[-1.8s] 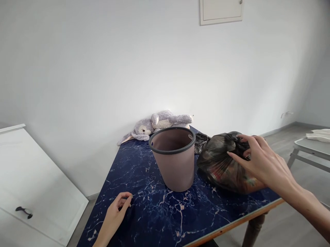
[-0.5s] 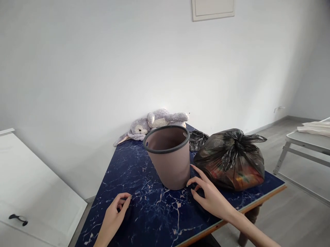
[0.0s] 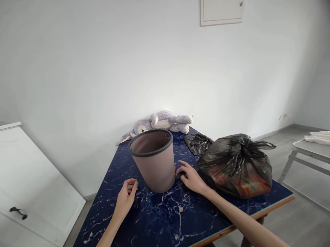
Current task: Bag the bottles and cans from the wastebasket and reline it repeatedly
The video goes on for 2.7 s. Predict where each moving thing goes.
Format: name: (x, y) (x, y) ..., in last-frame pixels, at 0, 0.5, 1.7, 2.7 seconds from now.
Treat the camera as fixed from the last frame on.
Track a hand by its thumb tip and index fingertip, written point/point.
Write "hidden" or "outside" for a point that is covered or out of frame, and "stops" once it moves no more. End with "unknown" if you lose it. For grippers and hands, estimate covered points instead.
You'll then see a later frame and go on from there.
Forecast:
empty black bin liner: (199, 143) (199, 143) (190, 193) (152, 210)
left hand: (137, 181)/(136, 181) (139, 183)/(138, 183) (165, 211)/(165, 211) (117, 213)/(115, 211)
right hand: (184, 176)/(177, 174) (184, 160)/(186, 153) (203, 197)/(199, 189) (197, 200)/(191, 190)

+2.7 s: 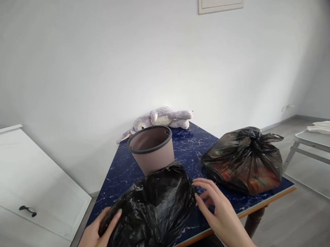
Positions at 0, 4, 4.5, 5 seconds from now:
mauve wastebasket with dark rim: (153, 152) (156, 170) (137, 165) (149, 178)
empty black bin liner: (152, 206) hidden hidden (147, 158)
left hand: (118, 209)/(117, 207) (165, 198)/(162, 165) (124, 178)/(114, 154) (121, 164)/(109, 152)

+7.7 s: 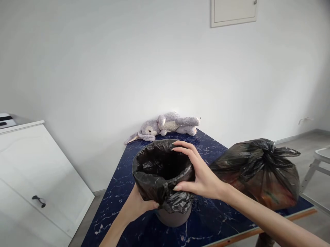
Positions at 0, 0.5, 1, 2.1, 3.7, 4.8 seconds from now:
mauve wastebasket with dark rim: (167, 187) (166, 184) (171, 166) (203, 137) stops
empty black bin liner: (164, 175) (165, 178) (168, 159) (203, 132) stops
left hand: (158, 199)/(149, 166) (141, 202)/(129, 157) (156, 204)/(146, 176) (147, 209)/(148, 198) unknown
right hand: (172, 189)/(172, 151) (176, 183)/(173, 155) (169, 159)/(169, 154) (197, 164)/(195, 152) (187, 204)/(184, 186) (180, 158)/(177, 152)

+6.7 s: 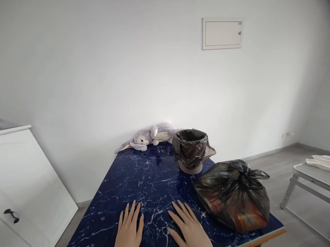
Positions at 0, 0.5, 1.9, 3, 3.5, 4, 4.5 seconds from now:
black bag of bottles and cans: (234, 196) (234, 196) (170, 211) hidden (169, 228) (166, 223) (181, 230)
clear water bottle with teal cap: hidden hidden (167, 198) hidden (177, 209) (177, 209) (180, 207)
left hand: (142, 217)/(140, 203) (142, 217)/(141, 202) (135, 214)/(138, 203) (140, 207)/(131, 195) (158, 246)/outside outside (179, 219)/(178, 197)
right hand: (170, 230)/(166, 210) (184, 230)/(176, 217) (155, 237)/(154, 241) unknown

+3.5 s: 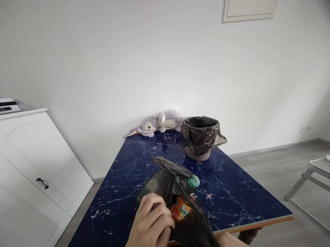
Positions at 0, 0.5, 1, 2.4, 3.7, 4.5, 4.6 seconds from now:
black bag of bottles and cans: (174, 202) (172, 198) (186, 204) (183, 194) (171, 193) (181, 201) (182, 201)
clear water bottle with teal cap: (185, 184) (185, 184) (189, 183) (158, 148) (111, 166) stops
clear water bottle with teal cap: (154, 189) (154, 189) (154, 189) (154, 189) (154, 189) (162, 186) (163, 185)
left hand: (166, 214)/(176, 230) (168, 225)/(179, 240) (185, 195)/(186, 176) (166, 165)/(168, 151) (134, 177)/(132, 174) (156, 176)/(158, 181) (154, 174)/(156, 178)

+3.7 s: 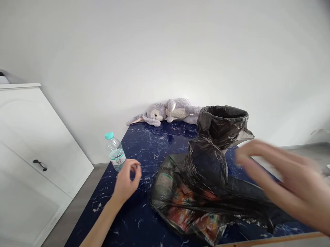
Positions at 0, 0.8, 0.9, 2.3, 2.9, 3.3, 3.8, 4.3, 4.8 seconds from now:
black bag of bottles and cans: (201, 196) (200, 200) (202, 201) (197, 205) (200, 200) (206, 201) (206, 202) (201, 188) (198, 184)
clear water bottle with teal cap: (165, 182) (175, 180) (176, 180) (104, 171) (107, 169) stops
orange soda can: (186, 199) (186, 199) (186, 199) (186, 199) (186, 199) (186, 199) (187, 196) (190, 179) (196, 142)
left hand: (141, 168)/(138, 164) (166, 168)/(168, 173) (163, 166)/(164, 170) (160, 167)/(158, 167) (158, 165)/(156, 163) (177, 215)/(173, 166) (178, 211)/(176, 173) (166, 184)/(168, 180) (164, 187)/(170, 179)
right hand: (243, 165)/(241, 168) (189, 171)/(183, 166) (192, 170)/(185, 164) (79, 161)/(95, 152) (169, 167)/(169, 169) (206, 180)/(191, 177) (204, 201)/(183, 183) (203, 184)/(187, 171) (204, 151)/(200, 138)

